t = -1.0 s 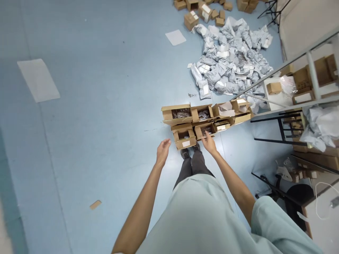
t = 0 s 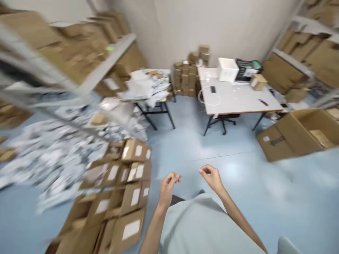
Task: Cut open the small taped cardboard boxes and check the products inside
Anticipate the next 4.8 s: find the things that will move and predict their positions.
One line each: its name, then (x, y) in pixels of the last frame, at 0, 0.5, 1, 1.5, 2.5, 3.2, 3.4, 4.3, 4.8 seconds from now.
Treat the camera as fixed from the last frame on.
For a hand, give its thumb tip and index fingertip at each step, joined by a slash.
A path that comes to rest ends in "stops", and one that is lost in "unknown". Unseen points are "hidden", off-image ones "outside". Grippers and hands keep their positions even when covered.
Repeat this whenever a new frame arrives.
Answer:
small taped cardboard box: hidden hidden (309, 133) (309, 133) (309, 133) (304, 132) (302, 134) (315, 108) (253, 93)
small taped cardboard box: hidden hidden (317, 143) (317, 143) (317, 143) (312, 142) (316, 138) (332, 117) (272, 93)
left hand: (180, 174)/(174, 184) (240, 133)/(230, 134) (271, 105)/(261, 104) (297, 109)/(289, 106) (288, 124)/(288, 124) (304, 130)/(299, 129) (303, 130)/(300, 131) (321, 99)/(317, 98) (276, 87)/(272, 85)
right hand: (199, 169)/(200, 173) (250, 135)/(250, 143) (281, 111)/(278, 122) (310, 113)/(309, 119) (299, 134)/(295, 135) (312, 141)/(311, 148) unknown

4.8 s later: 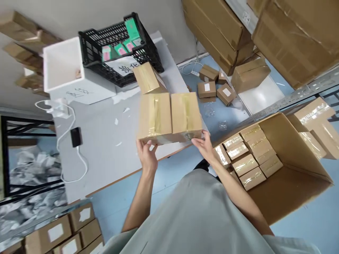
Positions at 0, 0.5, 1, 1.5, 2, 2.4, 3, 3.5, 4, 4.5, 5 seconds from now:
small taped cardboard box: (155, 117) (148, 136) stops
small taped cardboard box: (186, 115) (166, 131) stops
small taped cardboard box: (221, 158) (221, 158) (221, 158) (216, 153) (219, 154) (222, 158) (222, 156) (222, 156) (225, 157) (236, 167) (203, 182)
small taped cardboard box: (235, 182) (235, 182) (235, 182) (233, 183) (235, 182) (235, 180) (238, 186) (238, 186) (238, 183) (254, 190) (266, 207)
left hand: (150, 142)/(146, 130) (176, 147)/(170, 136) (226, 172)/(230, 166) (221, 168)/(223, 166) (220, 169)/(223, 167) (222, 164)/(227, 163) (225, 163)/(228, 158) (224, 163)/(228, 157) (226, 161)/(231, 158) (230, 175)/(245, 164) (202, 198)/(186, 169)
right hand: (191, 139)/(198, 130) (182, 165)/(185, 149) (233, 184)/(235, 182) (226, 177)/(222, 172) (228, 180)/(224, 177) (233, 187)/(230, 182) (231, 181)/(235, 176) (233, 181)/(233, 176) (235, 187)/(234, 177) (248, 206)/(260, 195) (254, 220)/(280, 217)

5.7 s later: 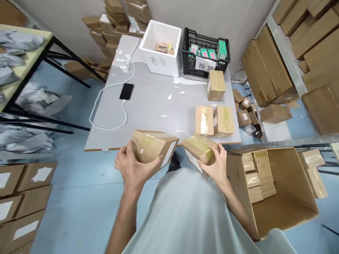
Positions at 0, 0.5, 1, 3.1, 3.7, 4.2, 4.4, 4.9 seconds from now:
small taped cardboard box: (204, 121) (204, 121) (204, 121) (204, 121) (192, 115) (180, 105) (180, 105) (178, 88)
small taped cardboard box: (224, 121) (224, 121) (224, 121) (221, 119) (211, 110) (198, 103) (199, 103) (196, 90)
small taped cardboard box: (153, 148) (143, 123) (146, 121) (143, 103) (143, 103) (143, 103) (142, 104) (141, 85)
small taped cardboard box: (200, 152) (169, 129) (170, 128) (165, 110) (165, 110) (162, 111) (162, 111) (162, 93)
left hand: (161, 155)/(131, 138) (157, 126)/(138, 114) (158, 123)/(143, 111) (185, 117)/(183, 113) (191, 122)/(188, 118) (167, 120)/(158, 110) (158, 127)/(147, 114) (160, 105)/(156, 96)
right hand: (200, 160)/(206, 146) (167, 126)/(175, 119) (168, 122)/(178, 117) (219, 118)/(226, 117) (215, 116)/(216, 113) (193, 114)/(208, 119) (191, 113)/(204, 121) (188, 94)/(200, 103)

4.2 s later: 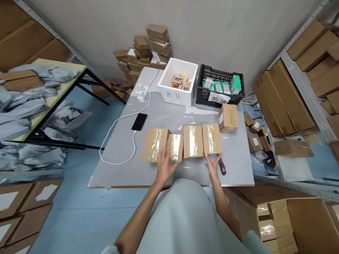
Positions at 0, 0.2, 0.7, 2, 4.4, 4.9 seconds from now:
small taped cardboard box: (193, 141) (193, 141) (193, 124) (195, 115) stops
small taped cardboard box: (212, 139) (212, 138) (210, 124) (212, 115) stops
small taped cardboard box: (155, 145) (155, 144) (157, 123) (163, 108) (164, 114) (164, 114)
small taped cardboard box: (174, 147) (174, 147) (176, 128) (178, 112) (180, 117) (180, 117)
small taped cardboard box with white label: (228, 118) (228, 118) (228, 118) (228, 117) (187, 157) (187, 156)
left hand: (178, 160)/(171, 148) (168, 166)/(159, 151) (172, 139)/(170, 130) (174, 122)/(170, 112) (171, 164)/(172, 162) (175, 170)/(171, 163)
right hand: (206, 153)/(221, 156) (204, 152)/(217, 157) (202, 130)/(213, 136) (219, 124)/(233, 121) (199, 166)/(199, 160) (197, 171)/(201, 159)

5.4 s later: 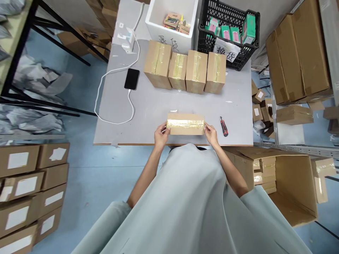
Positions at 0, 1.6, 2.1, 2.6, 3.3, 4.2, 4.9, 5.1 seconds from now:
left hand: (170, 126)/(168, 122) (165, 127)/(169, 127) (160, 122)/(167, 121) unknown
right hand: (203, 127)/(202, 123) (202, 130)/(200, 128) (202, 127)/(200, 126) (202, 128)/(199, 126) (198, 132)/(198, 127) unknown

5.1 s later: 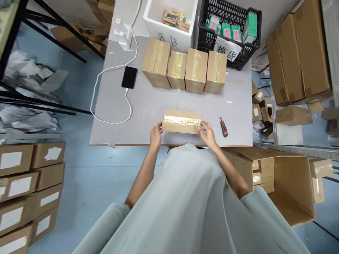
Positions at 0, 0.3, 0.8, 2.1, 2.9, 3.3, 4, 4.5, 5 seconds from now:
small taped cardboard box with white label: (182, 121) (182, 122) (196, 122) (199, 122) (177, 123) (171, 123) (185, 121) (161, 121) (178, 121)
left hand: (155, 123)/(163, 122) (155, 123)/(163, 124) (174, 121)/(178, 123) (171, 122)/(175, 125) (160, 123)/(162, 123) (149, 126)/(154, 128) (172, 117)/(175, 121) (145, 118)/(151, 118) unknown
right hand: (198, 128)/(197, 120) (195, 131)/(193, 123) (213, 126)/(212, 123) (212, 127)/(209, 122) (194, 127)/(192, 122) (182, 128)/(185, 120) (191, 121)/(199, 116) (171, 120)/(174, 117) (197, 123)/(205, 120)

